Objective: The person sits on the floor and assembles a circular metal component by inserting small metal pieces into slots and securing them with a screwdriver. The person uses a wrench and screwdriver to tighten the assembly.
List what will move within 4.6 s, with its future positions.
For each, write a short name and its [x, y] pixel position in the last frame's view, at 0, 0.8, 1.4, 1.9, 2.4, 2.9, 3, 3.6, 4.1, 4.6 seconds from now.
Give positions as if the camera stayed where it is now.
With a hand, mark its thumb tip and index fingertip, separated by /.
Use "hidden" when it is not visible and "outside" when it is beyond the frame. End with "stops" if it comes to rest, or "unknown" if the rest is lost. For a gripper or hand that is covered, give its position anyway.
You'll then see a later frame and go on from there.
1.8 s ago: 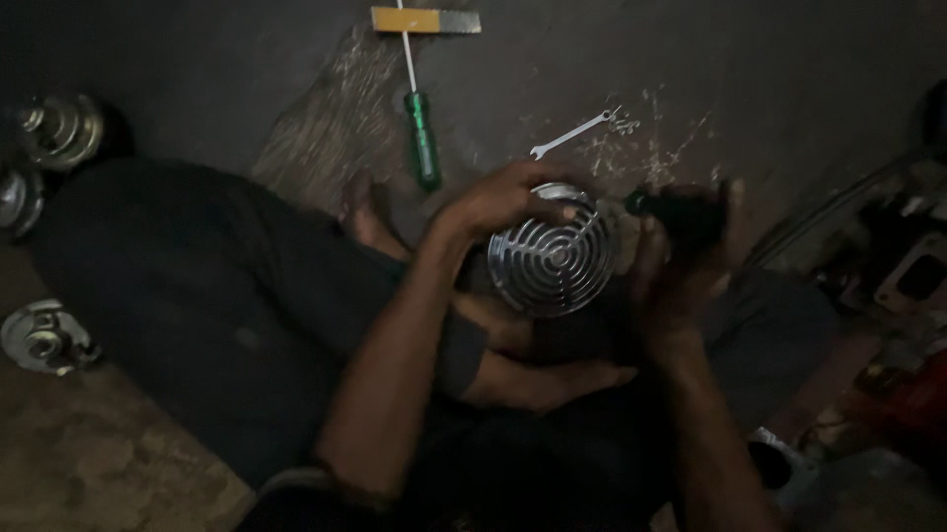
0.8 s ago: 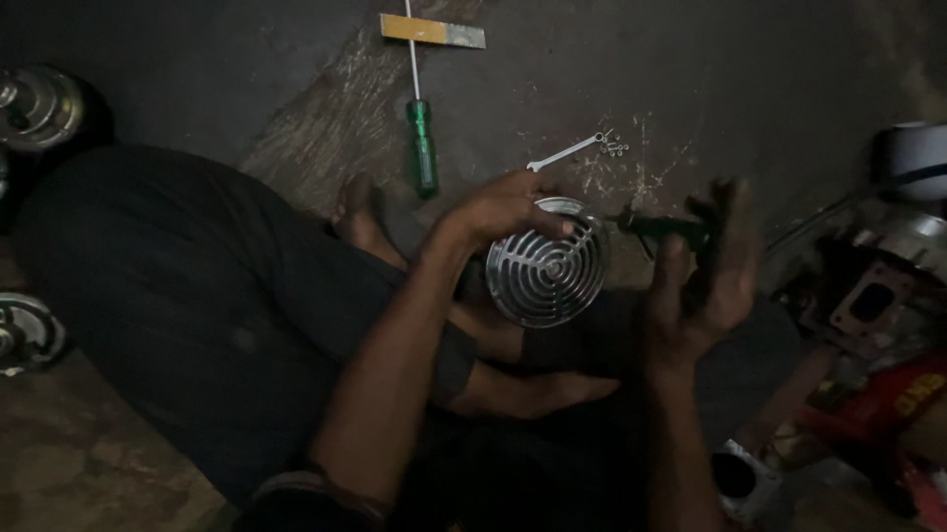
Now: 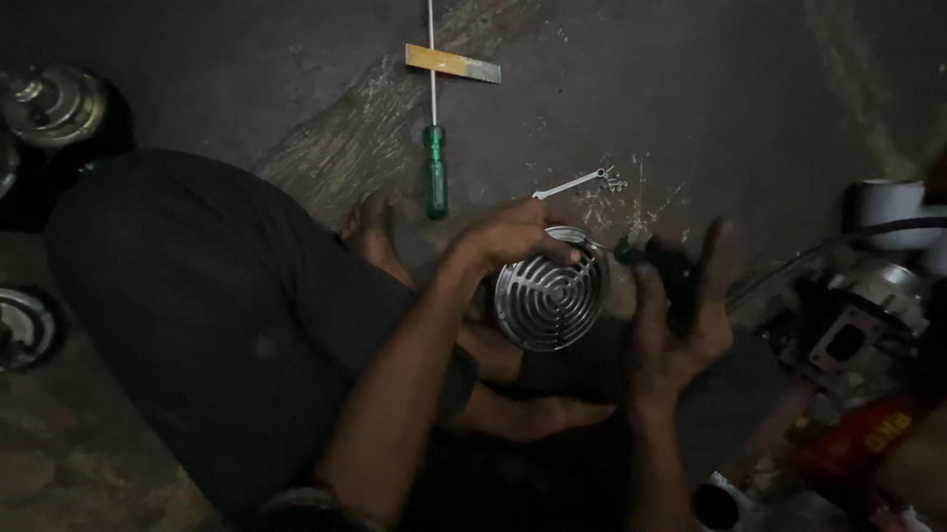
round chrome horn with grille: [552, 290] [566, 297] [568, 296] [565, 297] [569, 293] [569, 292] [567, 292] [566, 286] [567, 281] [573, 280]
short green-handled screwdriver: [641, 259] [701, 212] [723, 168] stops
left hand: [572, 262]/[588, 241] [585, 267]/[585, 239] [591, 270]/[593, 245] [588, 260]/[544, 212] [583, 276]/[557, 226] [519, 195]/[546, 233] [520, 195]/[547, 231] [531, 213]/[553, 225] [531, 201]/[539, 227] [536, 200]/[546, 230]
right hand: [647, 264]/[725, 228] [710, 202]/[694, 174] [636, 184]/[634, 168] [634, 173]/[637, 168] [606, 214]/[599, 200] [584, 234]/[581, 220] [580, 233]/[580, 220] [566, 228]/[574, 198] [659, 171]/[657, 163] [633, 166]/[638, 154]

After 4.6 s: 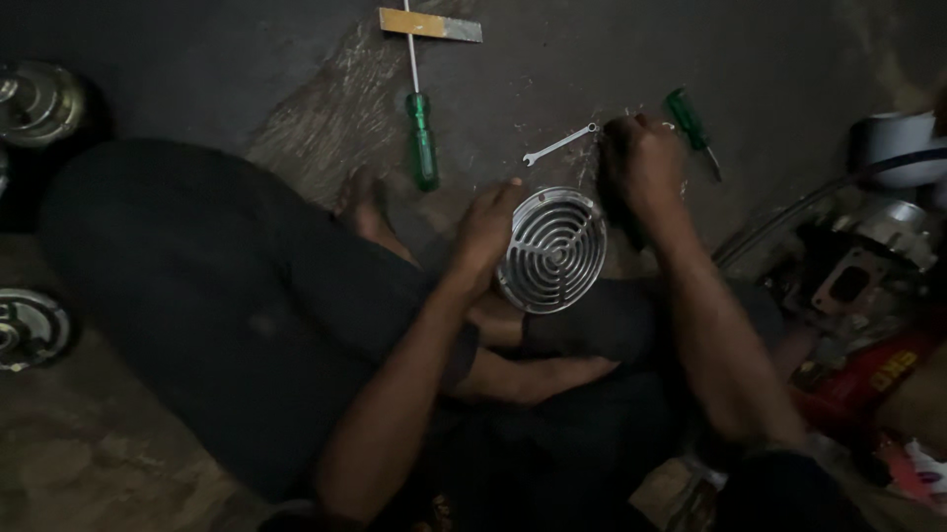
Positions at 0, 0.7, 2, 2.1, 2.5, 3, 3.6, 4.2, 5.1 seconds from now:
left hand: [514, 183]/[526, 208] [509, 190]/[528, 195] [512, 188]/[533, 192] [512, 189]/[532, 195] [511, 201]/[533, 207] [504, 221]/[495, 214] [548, 219]/[529, 182] [549, 235]/[562, 193] [551, 232]/[571, 194]
right hand: [605, 141]/[609, 129] [580, 202]/[581, 185] [580, 190]/[611, 148] [595, 234]/[663, 187] [493, 257]/[531, 198] [624, 197]/[626, 175] [604, 126]/[607, 112] [608, 168]/[605, 154] [563, 194]/[567, 180]

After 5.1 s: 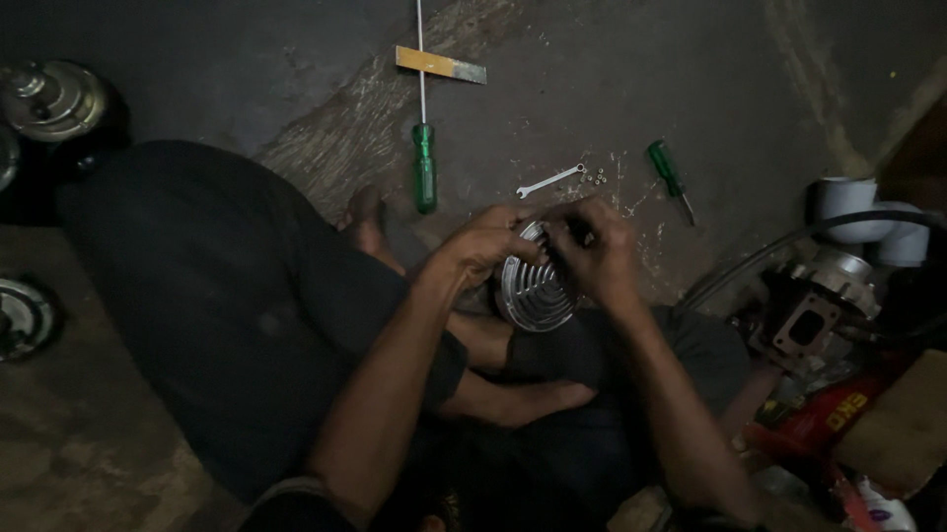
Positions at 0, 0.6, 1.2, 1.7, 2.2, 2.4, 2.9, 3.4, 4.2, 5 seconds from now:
round chrome horn with grille: [539, 278] [539, 278] [552, 275] [556, 276] [556, 278] [557, 279] [557, 278] [571, 293] [621, 294] [638, 292]
short green-handled screwdriver: [670, 179] [670, 179] [670, 179] [674, 168] [660, 217] [650, 230] [648, 239] [652, 246] [681, 303] [671, 318]
left hand: [540, 259]/[559, 227] [539, 261]/[556, 226] [553, 239]/[552, 211] [540, 229]/[551, 219] [552, 257]/[562, 222] [552, 258]/[563, 222] [552, 259]/[559, 218] [546, 257]/[560, 219] [578, 296]/[573, 239] [563, 189]/[578, 178]
right hand: [553, 226]/[557, 213] [549, 234]/[545, 219] [649, 182]/[651, 173] [676, 159]/[685, 139] [704, 232]/[718, 211] [685, 244]/[698, 223] [682, 250]/[706, 224] [677, 258]/[703, 224] [692, 315]/[736, 289] [676, 340]/[719, 322]

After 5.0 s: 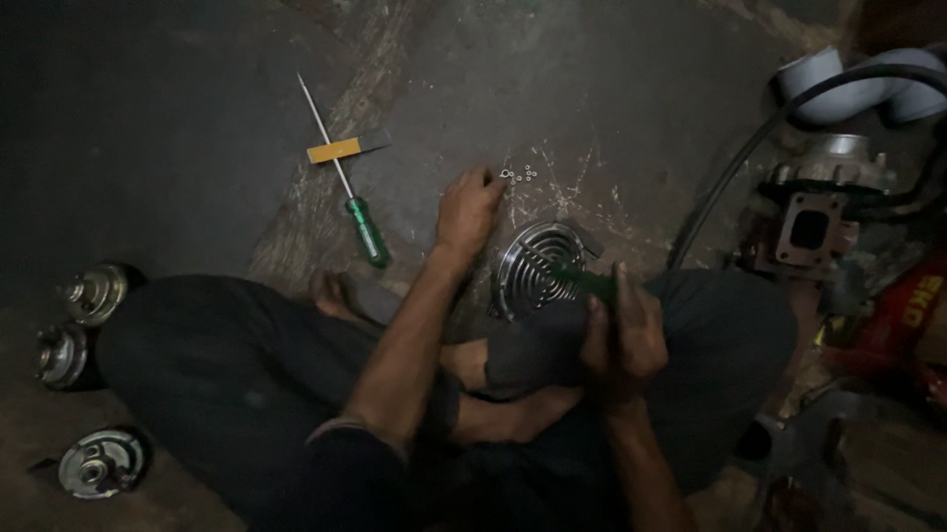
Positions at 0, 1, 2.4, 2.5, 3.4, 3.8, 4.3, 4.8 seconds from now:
round chrome horn with grille: [542, 267] [537, 270] [524, 269] stops
short green-handled screwdriver: [583, 279] [577, 274] [569, 251] stops
left hand: [492, 196]/[503, 181] [505, 240]/[509, 227] [516, 259]/[503, 237] stops
right hand: [601, 297]/[620, 266] [602, 288]/[622, 254] [590, 260]/[613, 216] [597, 260]/[621, 216] [595, 251]/[625, 203] [583, 264]/[617, 217] [589, 250]/[616, 211] [585, 241]/[632, 186]

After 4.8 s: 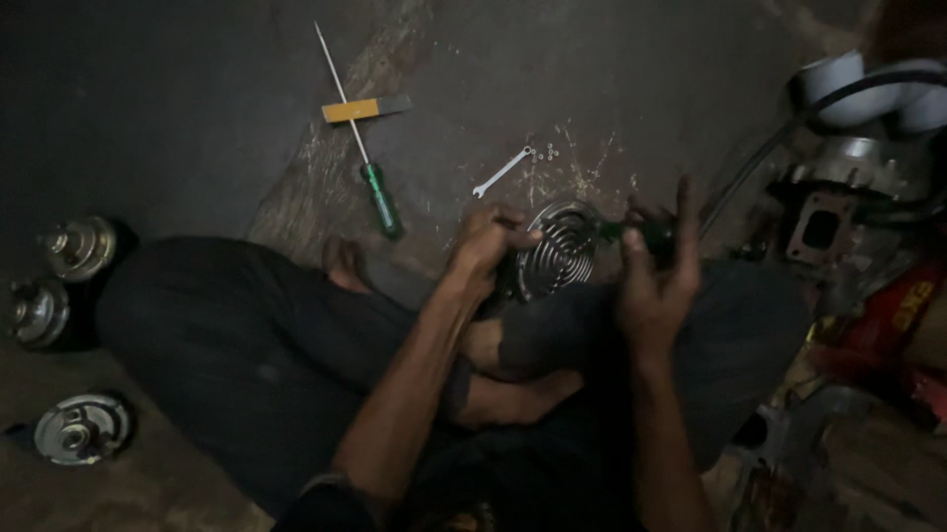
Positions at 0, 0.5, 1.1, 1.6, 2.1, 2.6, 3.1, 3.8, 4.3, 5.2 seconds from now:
left hand: [534, 238]/[526, 221] [537, 239]/[528, 218] [535, 237]/[526, 218] [534, 238]/[526, 218] [536, 237]/[527, 218] [536, 238]/[527, 220] [534, 239]/[524, 222] [539, 236]/[527, 214] [528, 227]/[522, 214] [527, 218]/[530, 211]
right hand: [630, 223]/[685, 170] [635, 227]/[674, 192] [622, 234]/[629, 223] [613, 259]/[598, 225] [625, 239]/[622, 234] [617, 262]/[602, 224] [620, 258]/[579, 224] [601, 247]/[600, 219] [620, 267]/[576, 219] [618, 258]/[594, 224]

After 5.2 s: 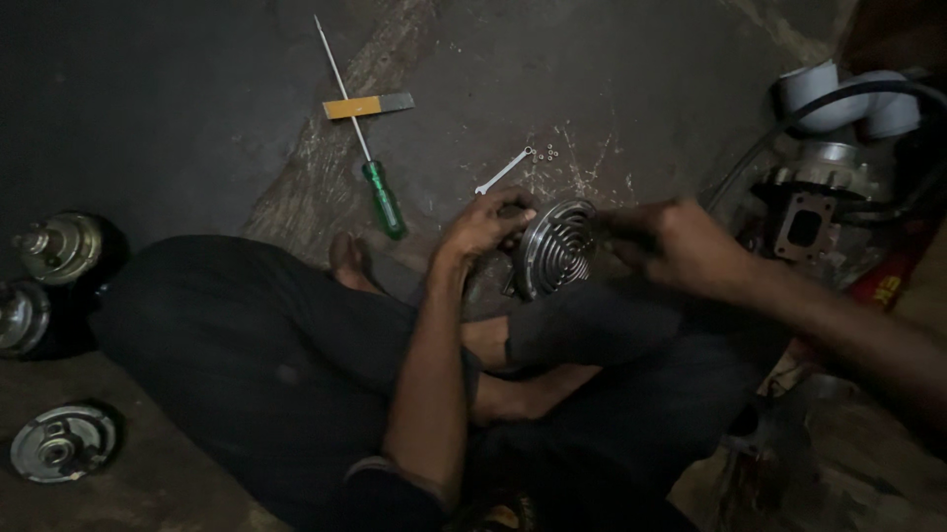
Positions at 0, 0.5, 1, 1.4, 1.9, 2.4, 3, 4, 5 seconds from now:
left hand: [534, 216]/[535, 209] [538, 213]/[538, 204] [535, 216]/[536, 207] [535, 216]/[535, 208] [535, 218]/[536, 211] [536, 219]/[536, 213] [534, 220]/[536, 212] [532, 224]/[534, 211] [487, 188]/[483, 170]
right hand: [630, 255]/[605, 221] [617, 216]/[609, 215] [609, 232]/[601, 221] [615, 240]/[601, 214] [627, 262]/[585, 203] [606, 252]/[620, 217] [596, 254]/[617, 221] [606, 242]/[620, 214] [612, 217]/[621, 236]

